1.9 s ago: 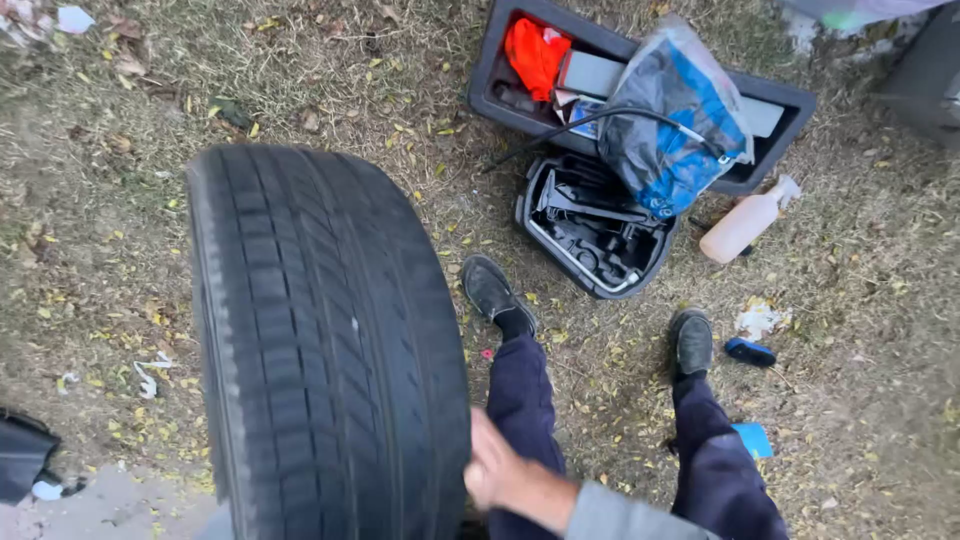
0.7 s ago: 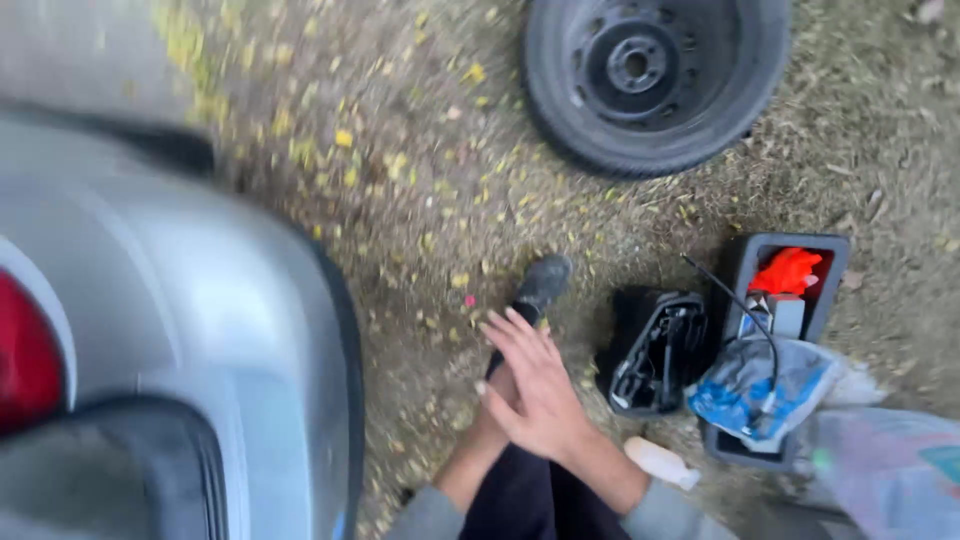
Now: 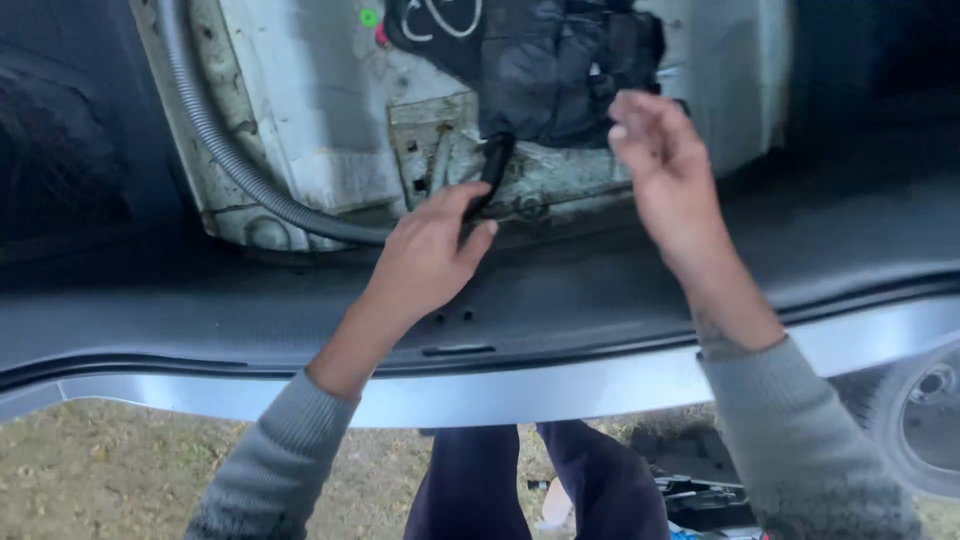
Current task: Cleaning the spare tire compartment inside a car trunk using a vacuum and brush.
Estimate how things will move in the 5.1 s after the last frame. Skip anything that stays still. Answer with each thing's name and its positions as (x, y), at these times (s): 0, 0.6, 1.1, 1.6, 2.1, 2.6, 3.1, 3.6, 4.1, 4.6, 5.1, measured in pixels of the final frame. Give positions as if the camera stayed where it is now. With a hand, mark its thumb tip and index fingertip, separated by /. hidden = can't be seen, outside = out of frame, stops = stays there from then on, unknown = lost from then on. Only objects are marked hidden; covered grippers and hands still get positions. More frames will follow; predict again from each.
black mesh sunshades with cartoon face: (435, 30) (435, 30) (530, 30) outside outside (572, 169) outside outside outside outside outside
black folded bag: (567, 72) (541, 15) (558, 14) outside (798, 144) hidden hidden hidden outside outside hidden
left hand: (481, 211)/(469, 172) (431, 27)/(426, 6) outside (345, 38)/(342, 39) outside unknown
right hand: (621, 135)/(629, 95) (519, 47)/outside (571, 77)/(592, 42) (769, 14)/(800, 12) outside/(878, 151) unknown

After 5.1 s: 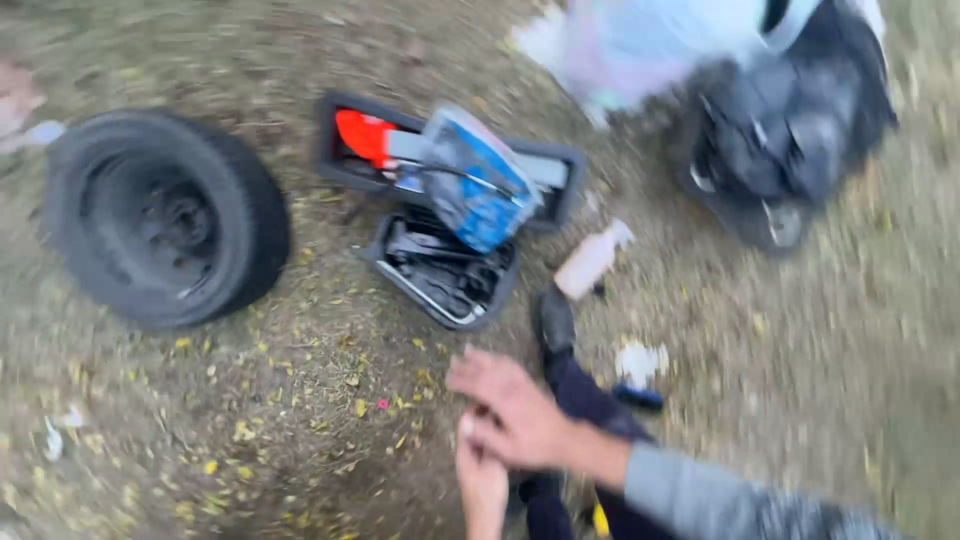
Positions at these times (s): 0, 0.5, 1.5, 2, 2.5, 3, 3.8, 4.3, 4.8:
gray vacuum hose with black handle: (550, 380) (550, 380) (550, 380) (550, 380) (550, 380) (467, 434) (454, 423) stops
blue and steel canister vacuum: hidden (392, 463) (392, 463) (392, 463) (392, 463) (379, 476) (374, 462) (370, 452) hidden
left hand: (492, 404)/(488, 382) (569, 347)/(560, 344) (549, 347)/(543, 349) (479, 411)/(474, 411) (477, 410)/(475, 411) (477, 404)/(473, 406) (478, 391)/(474, 392) stops
right hand: (473, 407)/(460, 362) (576, 363)/(557, 352) (518, 353)/(510, 351) (510, 362)/(499, 361) (450, 456)/(445, 462) (389, 503)/(375, 499) unknown

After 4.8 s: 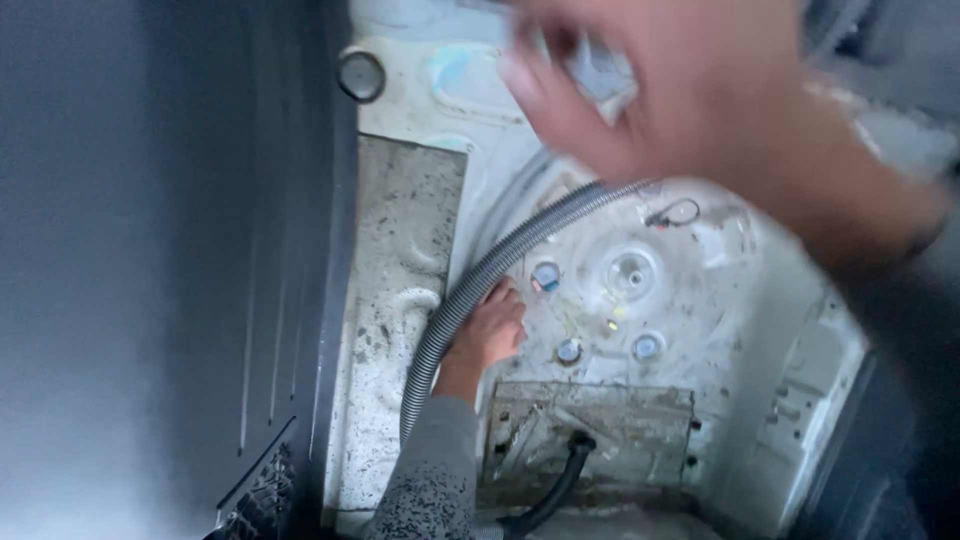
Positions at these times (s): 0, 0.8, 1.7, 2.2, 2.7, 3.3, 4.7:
gray vacuum hose with black handle: (465, 300) outside outside (506, 527) (525, 360) (484, 333) (494, 368)
black vacuum brush attachment: (581, 444) (627, 470) outside outside (828, 505) (821, 503) (814, 514)
left hand: (519, 332)/(515, 311) (551, 412)/(558, 388) outside outside/(634, 532) (616, 381)/(599, 360) (563, 353)/(542, 331) (586, 409)/(580, 381)

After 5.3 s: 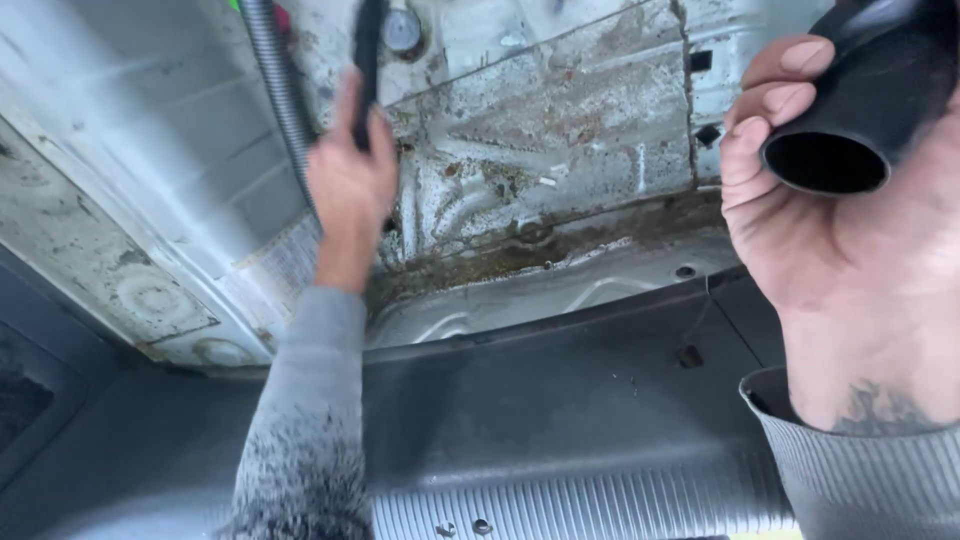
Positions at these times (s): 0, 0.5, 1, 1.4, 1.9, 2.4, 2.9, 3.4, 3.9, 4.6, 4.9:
gray vacuum hose with black handle: (363, 127) (398, 168) (421, 171) (409, 129) (461, 87) (419, 49) outside outside outside outside outside
black vacuum brush attachment: (867, 105) (839, 86) (869, 88) (899, 81) outside outside outside outside outside outside outside
left hand: (390, 116)/(363, 69) (414, 168)/(393, 118) (439, 174)/(421, 128) (425, 109)/(397, 66) (487, 46)/outside outside outside outside outside outside outside
right hand: (939, 60)/(833, 94) outside/(824, 44) (957, 17)/(841, 50) outside/(871, 36) outside/(945, 14) outside outside outside outside outside outside

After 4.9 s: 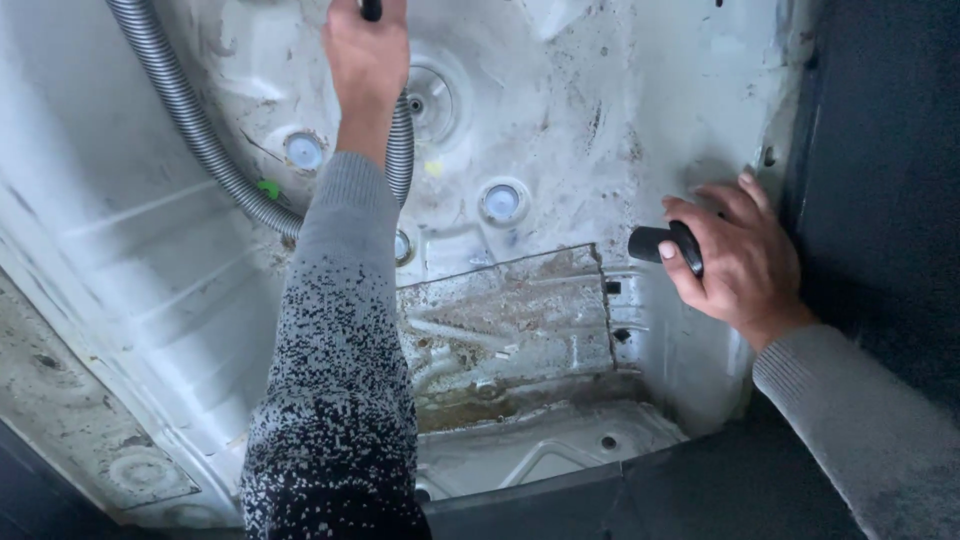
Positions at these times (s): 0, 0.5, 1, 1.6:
gray vacuum hose with black handle: (398, 127) (389, 157) (411, 145) (472, 157)
left hand: outside (394, 16)/(379, 14) (424, 82)/(406, 28) (535, 58)/(532, 31)

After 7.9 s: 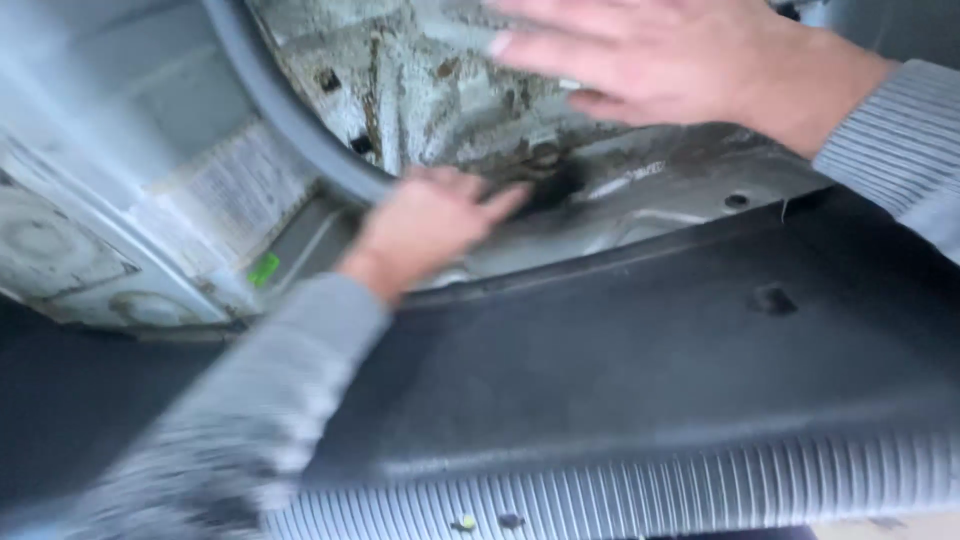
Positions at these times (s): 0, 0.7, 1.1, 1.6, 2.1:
gray vacuum hose with black handle: (413, 202) (552, 108) (725, 9) (561, 131) (603, 78)
left hand: (462, 210)/(521, 182) (98, 242)/(101, 206) (7, 251)/(5, 234) outside outside
right hand: (569, 96)/(498, 39) (576, 140)/(563, 44) (742, 48)/(648, 74) (528, 192)/(460, 191) (504, 149)/(457, 109)

